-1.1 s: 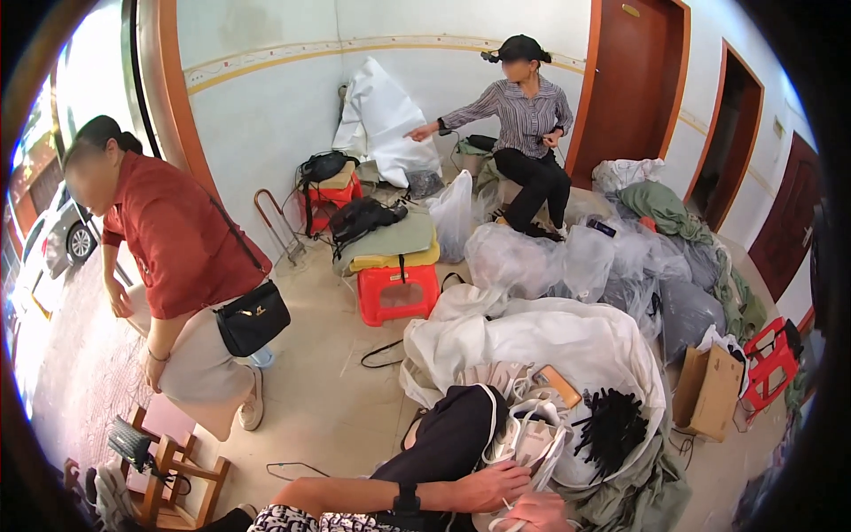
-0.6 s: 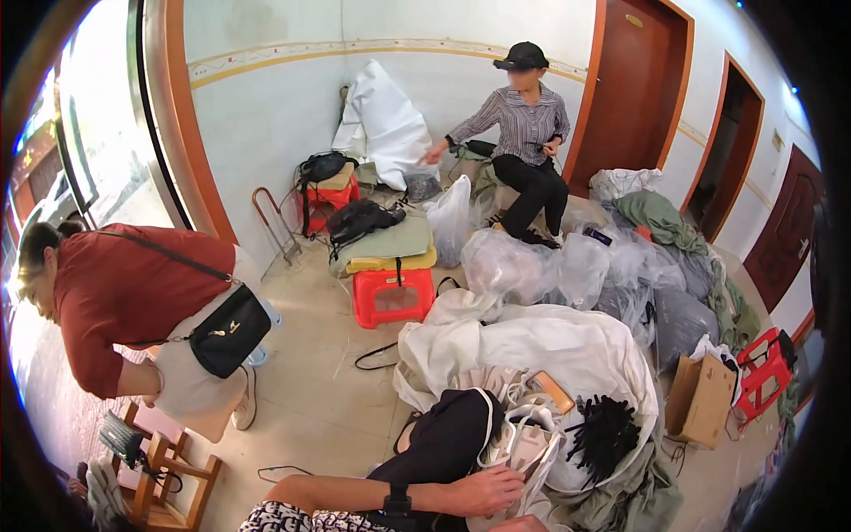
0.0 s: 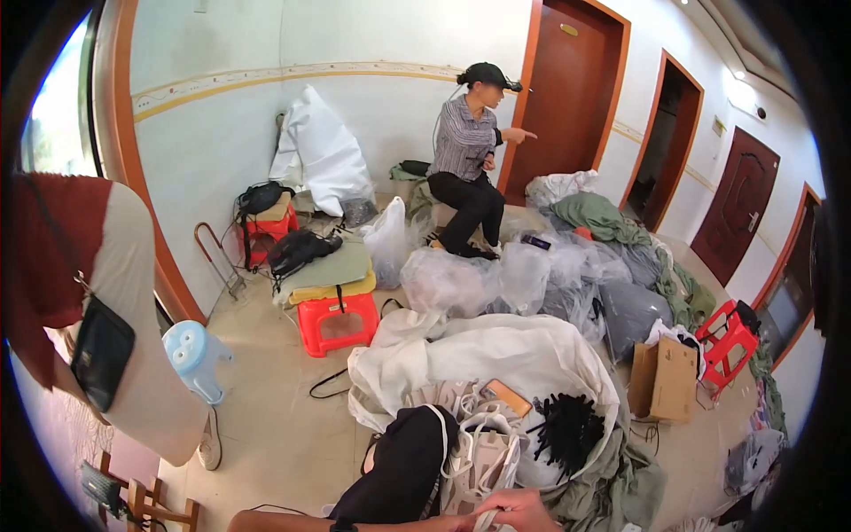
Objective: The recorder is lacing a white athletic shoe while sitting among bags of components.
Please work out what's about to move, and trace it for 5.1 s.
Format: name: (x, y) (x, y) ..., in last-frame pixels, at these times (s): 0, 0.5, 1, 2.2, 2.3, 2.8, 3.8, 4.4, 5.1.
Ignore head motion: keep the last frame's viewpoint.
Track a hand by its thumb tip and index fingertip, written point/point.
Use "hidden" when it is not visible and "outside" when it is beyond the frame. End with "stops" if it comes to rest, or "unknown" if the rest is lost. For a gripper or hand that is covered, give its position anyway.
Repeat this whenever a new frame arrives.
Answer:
white shoelace: (484, 519) (385, 464) (407, 471) (451, 466) stops
left hand: outside (318, 360)/(335, 360) (335, 410)/(333, 401) (448, 445)/(451, 451) (448, 444)/(452, 449) (444, 446)/(451, 451) (439, 441)/(447, 447) stops
right hand: (486, 514)/(479, 511) (508, 495)/(507, 479) (490, 494)/(484, 487) (489, 465)/(490, 458) (487, 462)/(488, 456) (479, 458)/(481, 453) stops

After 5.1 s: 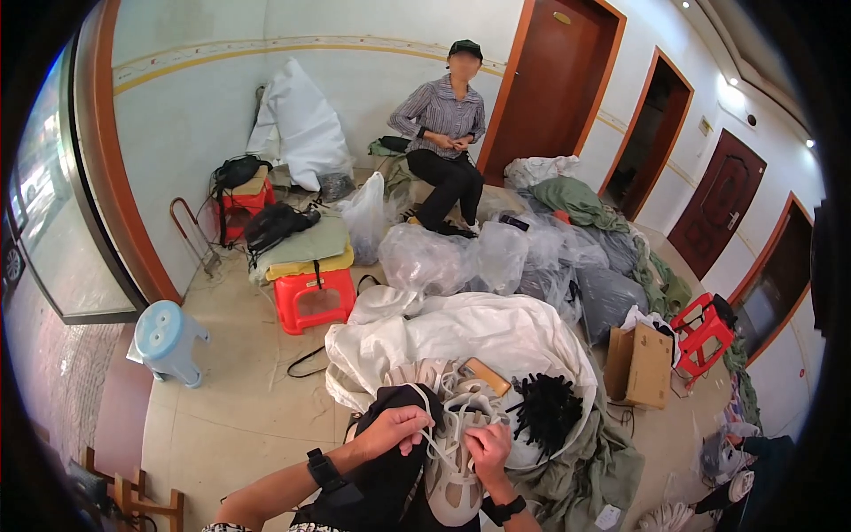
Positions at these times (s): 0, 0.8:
right hand: (467, 437)/(468, 433) (466, 530)/(466, 529)

